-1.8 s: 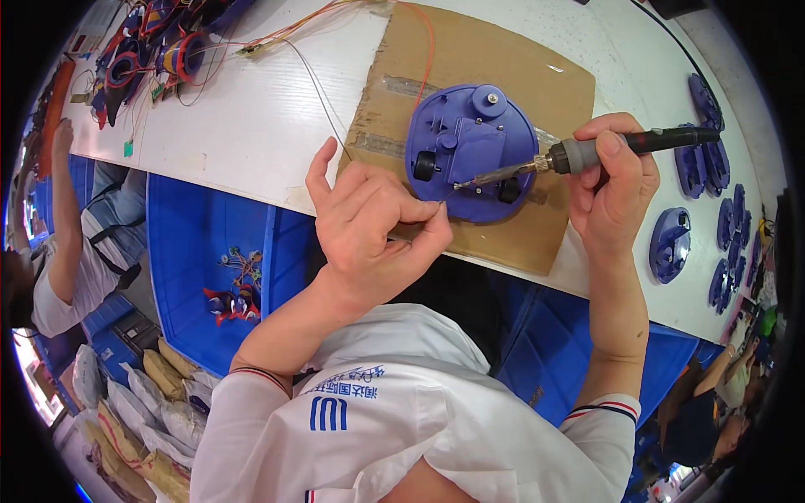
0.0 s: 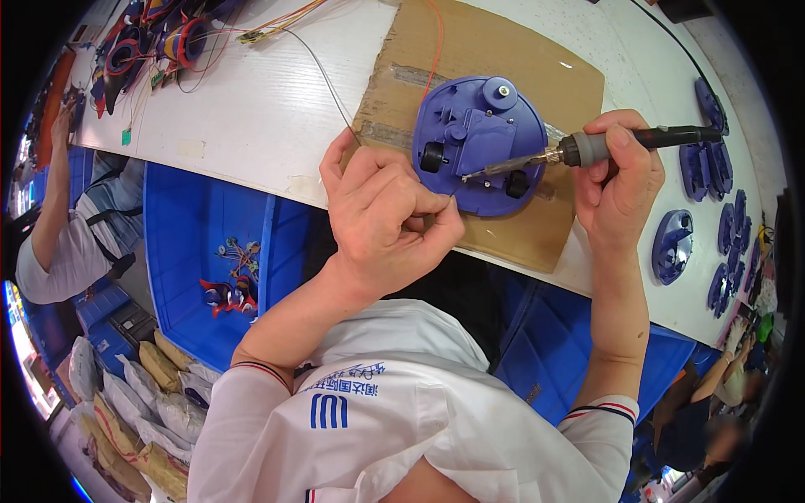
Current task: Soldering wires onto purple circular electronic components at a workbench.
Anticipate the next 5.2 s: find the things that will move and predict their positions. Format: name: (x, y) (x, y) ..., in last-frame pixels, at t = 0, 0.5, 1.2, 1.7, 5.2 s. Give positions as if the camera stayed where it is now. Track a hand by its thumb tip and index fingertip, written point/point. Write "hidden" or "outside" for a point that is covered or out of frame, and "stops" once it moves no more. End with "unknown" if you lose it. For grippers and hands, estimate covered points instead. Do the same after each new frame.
soldering iron: hidden (603, 139) (612, 125) (603, 129) (603, 128)
left hand: (434, 199)/(430, 216) (422, 81)/(438, 68) (402, 52)/(421, 33) (468, 148)/(472, 142) (467, 145)/(482, 151)

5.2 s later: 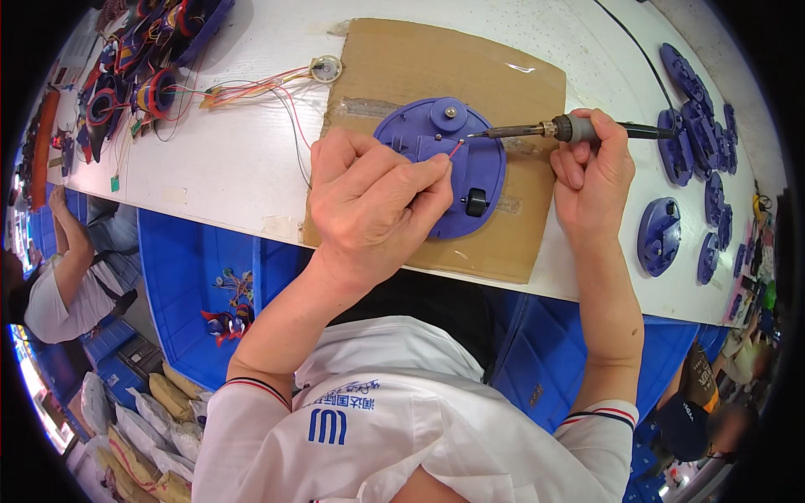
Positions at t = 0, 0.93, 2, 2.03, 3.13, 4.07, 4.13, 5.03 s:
soldering iron: (569, 128) (605, 131) (600, 128) (601, 129) hidden (619, 108) stops
purple round wheeled base: (447, 167) (447, 168) (287, 96) (262, 92) hidden hidden hidden hidden
purple round wheeled base: (659, 235) (659, 235) (659, 235) (659, 235) hidden (427, 127) (425, 124) (436, 128)
red and purple toy head with wires: (155, 94) (155, 94) (287, 77) (266, 72) hidden hidden hidden hidden
left hand: (424, 170)/(436, 176) (452, 187)/(442, 118) (323, 110)/(290, 58) (302, 104)/(266, 56) (686, 247)/(681, 203) (434, 206)/(451, 72) (443, 206)/(447, 66) (473, 164)/(401, 69)
right hand: (598, 115)/(575, 111) (632, 117)/(612, 113) stops

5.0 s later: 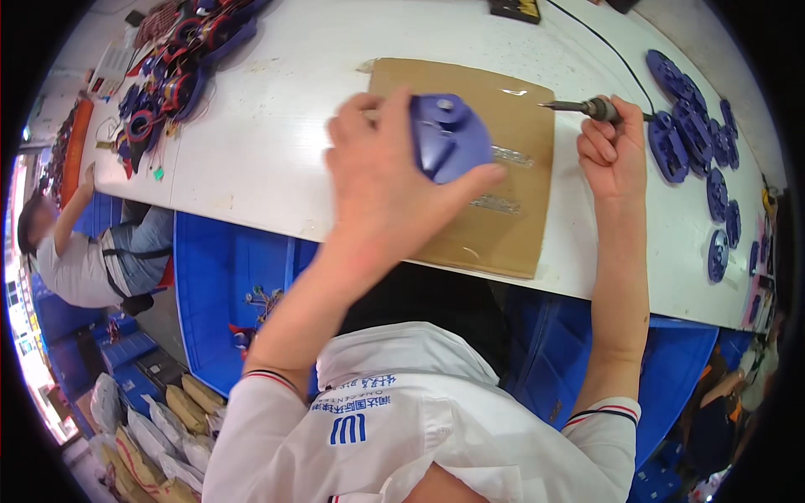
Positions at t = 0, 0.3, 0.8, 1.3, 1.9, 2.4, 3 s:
soldering iron: (597, 109) (624, 117) (638, 103) (630, 101) (607, 109) stops
purple round wheeled base: (440, 141) (456, 173) stops
red and purple toy head with wires: hidden hidden (271, 332) (230, 343) (94, 249) (216, 133) (193, 151)
left hand: (472, 169)/(411, 96) (400, 170)/(354, 129) (278, 328)/(274, 329) (224, 346)/(232, 336) (79, 324)/(85, 169) (213, 155)/(241, 118) (374, 73)/(371, 73)
right hand: (615, 101)/(602, 102) (632, 111)/(623, 115) (641, 98)/(643, 107) (636, 96)/(638, 106) (620, 98)/(610, 102) (625, 102)/(614, 102) (626, 105)/(612, 104)

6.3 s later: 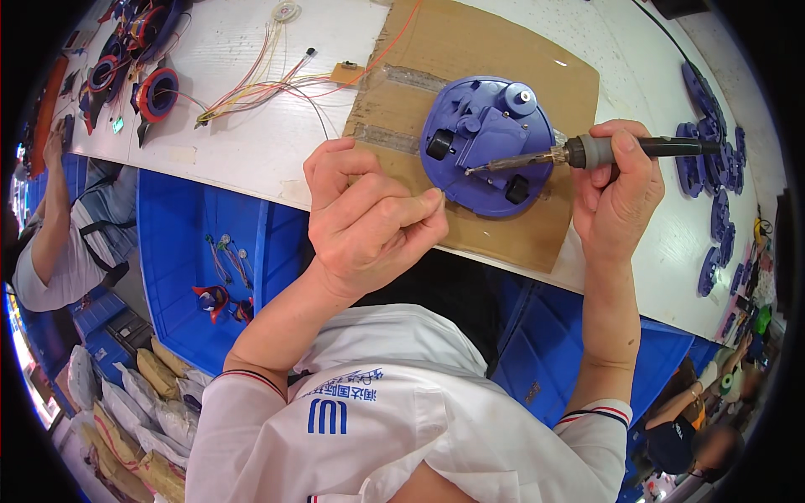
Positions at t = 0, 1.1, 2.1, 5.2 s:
left hand: (422, 196)/(426, 208) (415, 127)/(418, 124) (483, 135)/(488, 139) (492, 134)/(496, 147)

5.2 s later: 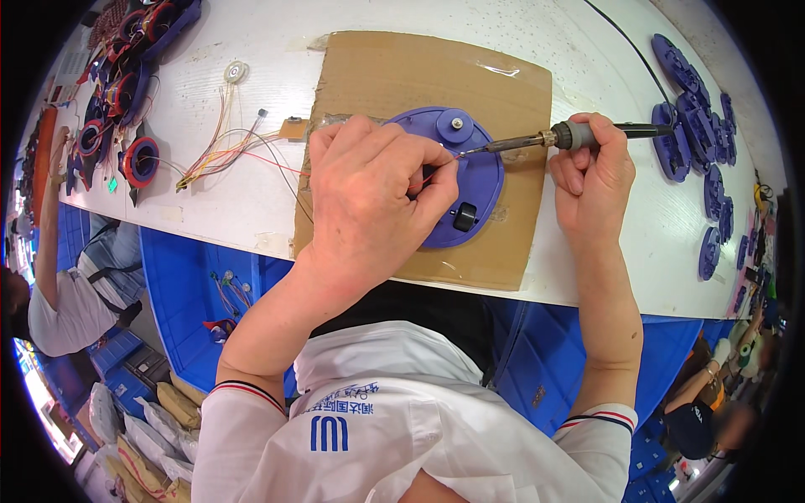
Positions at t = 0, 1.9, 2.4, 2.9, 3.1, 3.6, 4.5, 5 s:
soldering iron: (569, 136) (605, 129) (603, 117) (642, 3) outside (662, 77) (625, 102) (635, 98)
purple round wheeled base: (440, 177) (440, 177) (149, 97) hidden hidden hidden hidden hidden
purple round wheeled base: (670, 143) (670, 143) (670, 143) (670, 143) (642, 146) (472, 176) (405, 170) (405, 170)
red and purple toy head with wires: (140, 162) (143, 156) (143, 94) hidden hidden hidden hidden hidden
left hand: (434, 164)/(435, 179) (177, 131)/(134, 127) (181, 96)/(131, 83) (569, 81)/(564, 44) (671, 175)/(678, 109) (443, 231)/(530, 147) (148, 221)/(151, 209) (289, 334)/(278, 334)
right hand: (597, 118)/(572, 116) (627, 114)/(609, 110) (626, 101)/(609, 102) outside/(653, 4) outside (681, 75)/(668, 76) (633, 100)/(625, 108) (636, 93)/(638, 106)

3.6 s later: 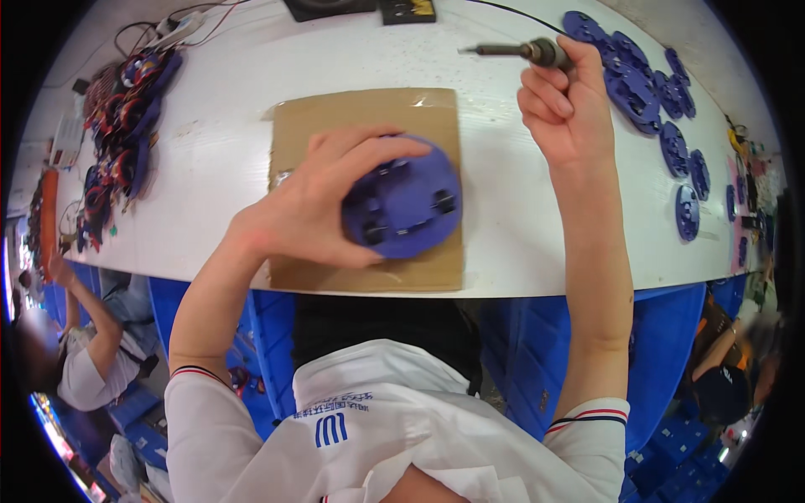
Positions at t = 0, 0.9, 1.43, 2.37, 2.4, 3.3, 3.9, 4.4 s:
soldering iron: (543, 53) (543, 92) (549, 85) (510, 101) (510, 100) (500, 108) stops
purple round wheeled base: (400, 197) (341, 204) stops
red and purple toy head with wires: hidden hidden (274, 386) hidden hidden (139, 188) stops
left hand: (377, 246)/(424, 161) (158, 270)/(160, 261) (299, 375)/(289, 376) (32, 236)/(42, 221) unknown
right hand: (564, 42)/(548, 49) (549, 87)/(544, 98) (548, 80)/(554, 91) (525, 88)/(515, 97) (523, 87)/(512, 97) (514, 91)/(502, 99) unknown

